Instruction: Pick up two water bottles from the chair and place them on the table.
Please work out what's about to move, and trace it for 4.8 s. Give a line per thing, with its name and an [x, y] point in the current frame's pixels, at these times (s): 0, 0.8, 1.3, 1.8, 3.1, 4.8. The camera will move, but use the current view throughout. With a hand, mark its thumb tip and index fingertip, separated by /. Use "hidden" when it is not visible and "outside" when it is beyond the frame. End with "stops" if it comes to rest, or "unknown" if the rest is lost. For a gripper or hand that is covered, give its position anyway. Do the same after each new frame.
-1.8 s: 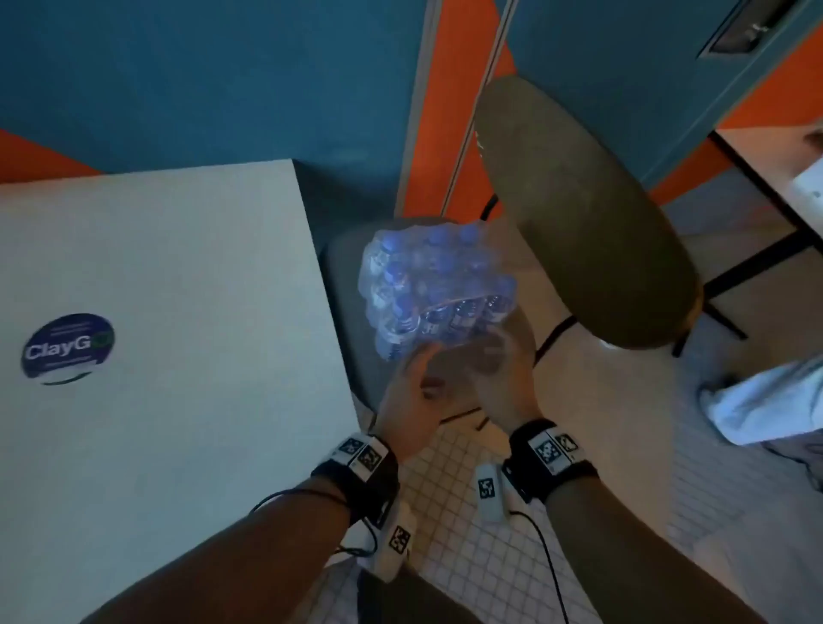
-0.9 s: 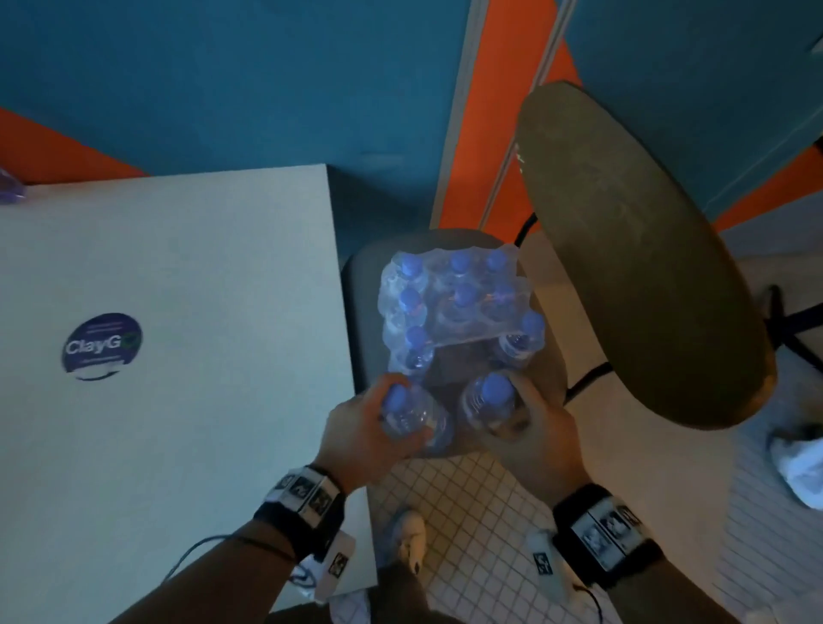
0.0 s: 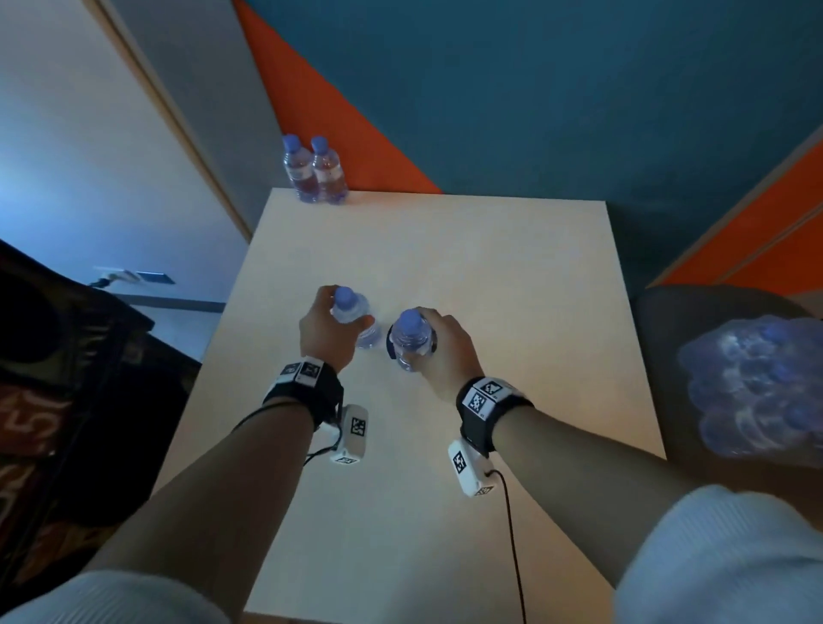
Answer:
small clear water bottle with blue cap: [765, 423] [765, 423] [765, 423] [744, 421] [466, 367] [456, 358]
small clear water bottle with blue cap: outside outside outside outside [549, 353] [507, 326]
small clear water bottle with blue cap: [767, 375] [767, 375] [767, 375] [767, 375] hidden [795, 428]
left hand: [368, 321]/[350, 299] [805, 551]/[808, 504] outside/[756, 422] [818, 492]/[792, 478] [506, 375]/[473, 349] [783, 444]/[772, 440]
right hand: [407, 359]/[410, 317] outside outside outside [550, 376]/[564, 339] outside

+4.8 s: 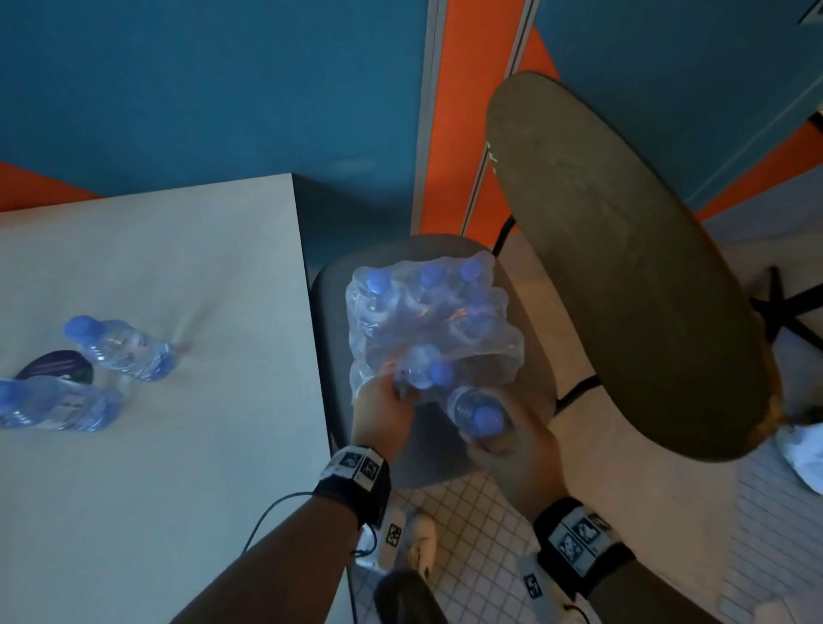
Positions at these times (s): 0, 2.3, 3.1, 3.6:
small clear water bottle with blue cap: [422, 369] [123, 399] stops
small clear water bottle with blue cap: [475, 412] [197, 341] stops
small clear water bottle with blue cap: [430, 284] [430, 284] [137, 480] [62, 467]
small clear water bottle with blue cap: [476, 323] [487, 404] [298, 440] [196, 394]
left hand: [414, 387]/[412, 385] [452, 321]/[447, 321] [186, 491]/[137, 456] [113, 474]/[49, 445]
right hand: [466, 444]/[477, 397] [475, 445]/[495, 396] [301, 470]/[308, 419] [184, 426]/[193, 378]

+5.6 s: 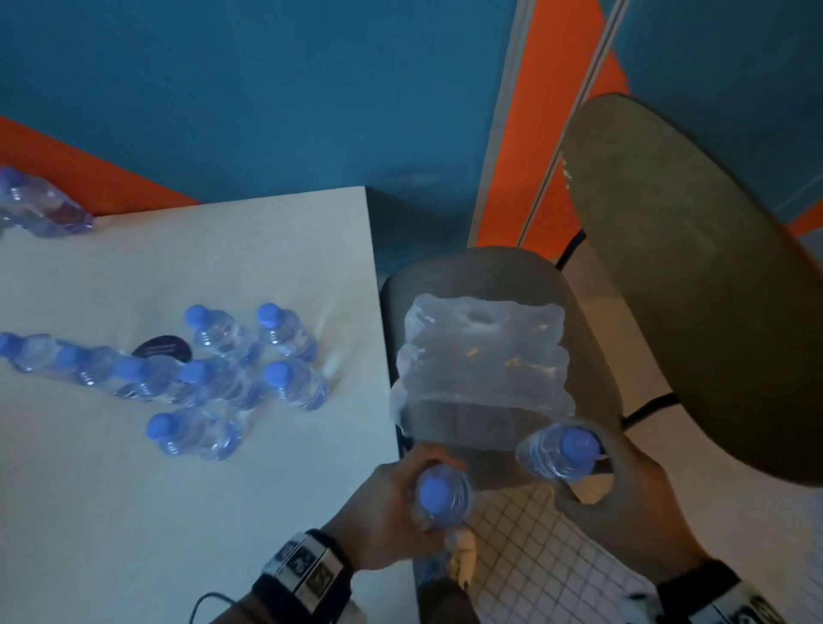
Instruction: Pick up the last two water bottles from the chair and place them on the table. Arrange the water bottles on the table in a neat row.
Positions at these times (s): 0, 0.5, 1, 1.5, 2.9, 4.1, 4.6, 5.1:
small clear water bottle with blue cap: [36, 352] [36, 352] [36, 352] [36, 352] outside outside stops
small clear water bottle with blue cap: [93, 364] [93, 364] [93, 364] [93, 364] [12, 227] [30, 217] stops
small clear water bottle with blue cap: [152, 377] [152, 377] [152, 377] [152, 377] [152, 377] [152, 377] [115, 371] outside
small clear water bottle with blue cap: [195, 432] [195, 432] [195, 432] [195, 432] [195, 432] [195, 432] [174, 428] outside
small clear water bottle with blue cap: [440, 497] [154, 514] [158, 489] [166, 497] [166, 497] [166, 497] [166, 497] hidden
small clear water bottle with blue cap: [558, 452] [335, 517] [242, 468] [249, 463] stops
left hand: [451, 535]/[454, 464] [167, 551]/[143, 494] [162, 523]/[133, 479] outside outside [101, 401]/[107, 346] [116, 398]/[110, 351] outside
right hand: [560, 496]/[564, 429] [327, 557]/[341, 490] [226, 507]/[246, 441] outside [8, 243]/[11, 226] [102, 415]/[139, 378] [117, 450]/[151, 418] outside

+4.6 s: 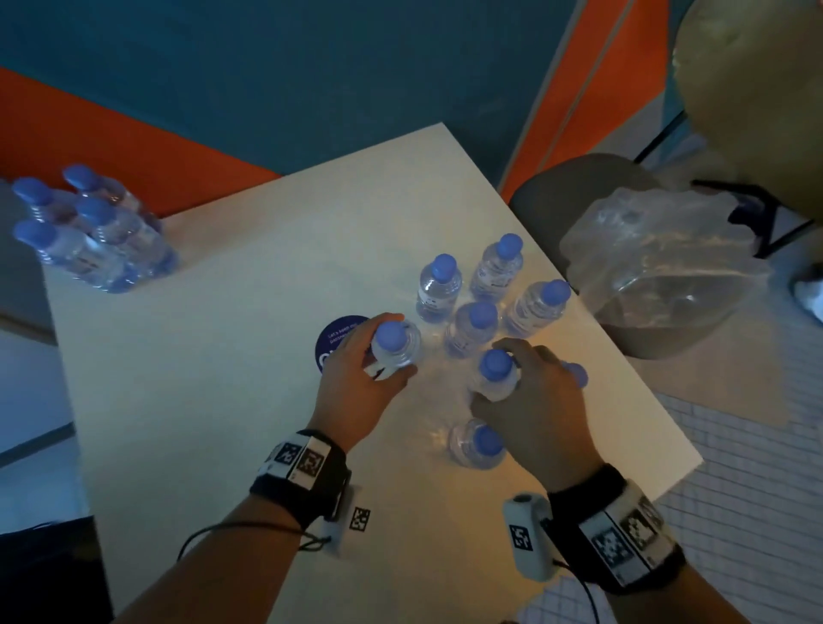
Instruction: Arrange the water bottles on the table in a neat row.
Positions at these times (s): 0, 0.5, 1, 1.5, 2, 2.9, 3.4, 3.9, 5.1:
small clear water bottle with blue cap: [395, 345] [75, 371] [78, 296] [79, 279] stops
small clear water bottle with blue cap: [471, 329] [471, 329] [471, 329] [471, 329] [471, 329] [471, 329] [471, 329] [471, 329] [286, 387]
small clear water bottle with blue cap: [495, 373] [195, 309] [143, 270] [132, 260] stops
small clear water bottle with blue cap: [536, 309] [536, 309] [536, 309] [536, 309] [536, 309] [536, 309] [536, 309] [536, 309] [389, 352]
small clear water bottle with blue cap: [476, 444] hidden hidden hidden [476, 443] [108, 382] [96, 329] [85, 321] [85, 321]
small clear water bottle with blue cap: [574, 376] [574, 376] [574, 376] [574, 376] [550, 387] [191, 347] [146, 307] [145, 298] [145, 298]
left hand: [412, 370]/[399, 322] [120, 384]/[43, 353] [112, 310]/[63, 275] [113, 314]/[54, 291] [498, 479]/[487, 414] [106, 376]/[77, 351] [86, 314]/[68, 293] [79, 307]/[28, 275] [286, 396]/[263, 371]
right hand: [477, 404]/[491, 365] [173, 341]/[185, 282] [128, 296]/[136, 268] [129, 308]/[134, 278] [561, 402]/[553, 363] [186, 353]/[180, 328] [119, 302]/[121, 286] [110, 307]/[127, 268] [395, 347]/[385, 325]

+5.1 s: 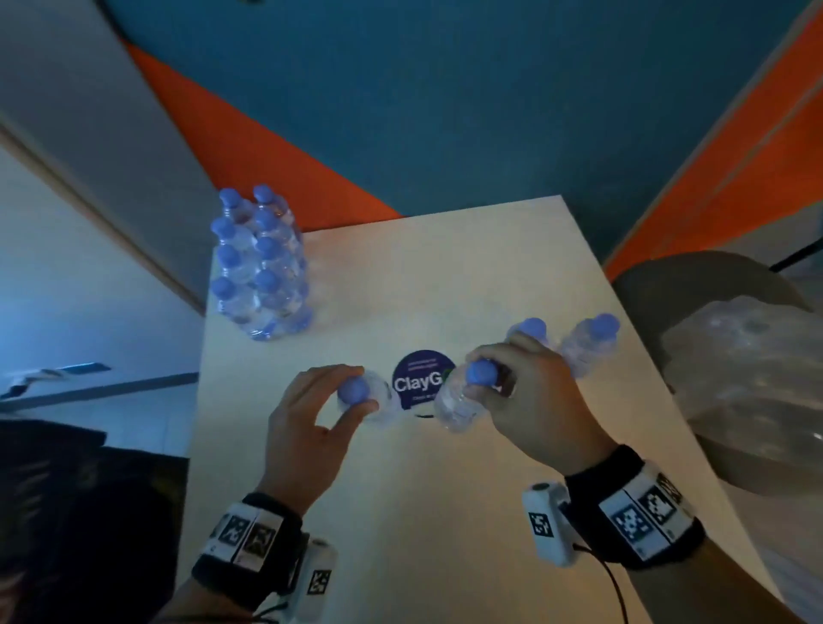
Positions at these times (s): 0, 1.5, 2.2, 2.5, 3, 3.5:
small clear water bottle with blue cap: [525, 338] hidden [525, 352] [368, 397] [238, 386] [240, 382]
small clear water bottle with blue cap: [368, 396] [246, 337] stops
small clear water bottle with blue cap: [588, 344] [588, 344] [589, 346] [515, 369] [350, 413] [316, 405]
small clear water bottle with blue cap: [464, 392] [285, 333] stops
left hand: [368, 404]/[357, 377] [340, 319]/[335, 311] [527, 350]/[523, 328] [377, 402]/[363, 379] [241, 380]/[225, 356] [233, 394]/[201, 369]
right hand: [472, 390]/[468, 368] [453, 325]/[455, 309] [599, 348]/[592, 332] [516, 376]/[519, 352] [353, 417]/[354, 392] [311, 405]/[314, 379]

